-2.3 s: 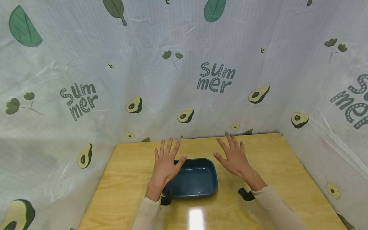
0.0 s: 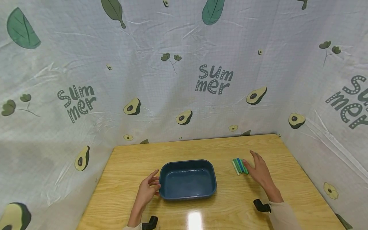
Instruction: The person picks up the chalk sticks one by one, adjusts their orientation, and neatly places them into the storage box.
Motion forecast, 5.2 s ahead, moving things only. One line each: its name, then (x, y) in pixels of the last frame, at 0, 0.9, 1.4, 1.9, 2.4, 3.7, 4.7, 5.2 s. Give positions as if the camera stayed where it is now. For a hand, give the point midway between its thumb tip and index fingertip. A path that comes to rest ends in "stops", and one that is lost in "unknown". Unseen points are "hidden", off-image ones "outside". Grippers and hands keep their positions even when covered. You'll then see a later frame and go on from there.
pale green chalk stick: hidden (247, 166) (247, 166) (247, 165) (247, 165) (249, 165) (232, 159) (220, 158)
right hand: (245, 155) (249, 162) (249, 165) (248, 166) (248, 166) (247, 164) (232, 155) (220, 154)

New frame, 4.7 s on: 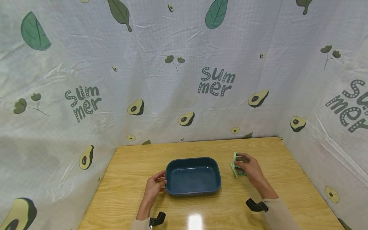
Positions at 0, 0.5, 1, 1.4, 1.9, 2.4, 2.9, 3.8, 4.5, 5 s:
pale green chalk stick: (234, 160) (222, 159) (209, 162) (199, 166) (189, 170) (184, 175) (181, 177) (174, 179) stops
right hand: (233, 157) (221, 155) (208, 158) (198, 163) (189, 166) (183, 172) (180, 173) (182, 170) (199, 161) (215, 158)

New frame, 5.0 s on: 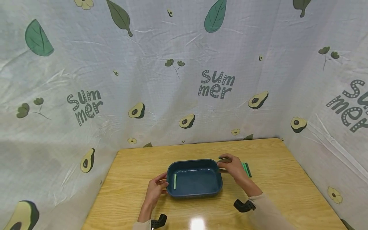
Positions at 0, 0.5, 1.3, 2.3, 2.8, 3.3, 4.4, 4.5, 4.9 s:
right hand: (216, 160) (234, 159) (246, 164) (249, 169) (248, 169) stops

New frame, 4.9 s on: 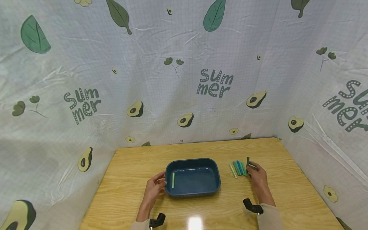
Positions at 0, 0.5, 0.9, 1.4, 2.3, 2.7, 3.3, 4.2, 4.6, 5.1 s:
dark green chalk stick: (248, 164) (244, 163) (238, 163) (230, 161) (209, 163) (203, 165) (192, 170) (183, 179) (182, 179) (175, 180)
right hand: (246, 165) (242, 163) (237, 161) (228, 159) (208, 160) (202, 162) (191, 167) (181, 175) (180, 176) (181, 172)

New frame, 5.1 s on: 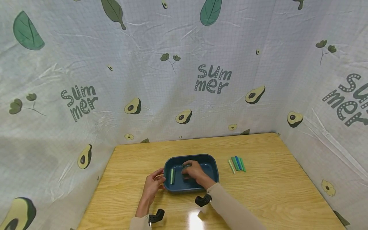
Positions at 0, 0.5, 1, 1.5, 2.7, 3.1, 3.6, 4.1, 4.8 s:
right hand: (180, 169) (183, 165) (193, 162) (211, 158) (239, 157) (242, 159) stops

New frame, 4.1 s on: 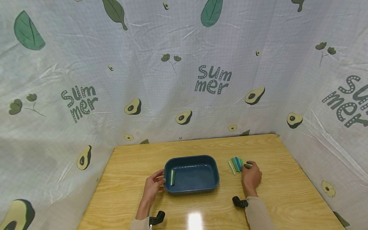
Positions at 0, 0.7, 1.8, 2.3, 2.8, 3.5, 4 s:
bright green chalk stick: (242, 164) (242, 163) (245, 162) (240, 159) (231, 158) (213, 158) (202, 161)
right hand: (243, 163) (242, 163) (244, 160) (239, 155) (230, 154) (213, 153) (201, 157)

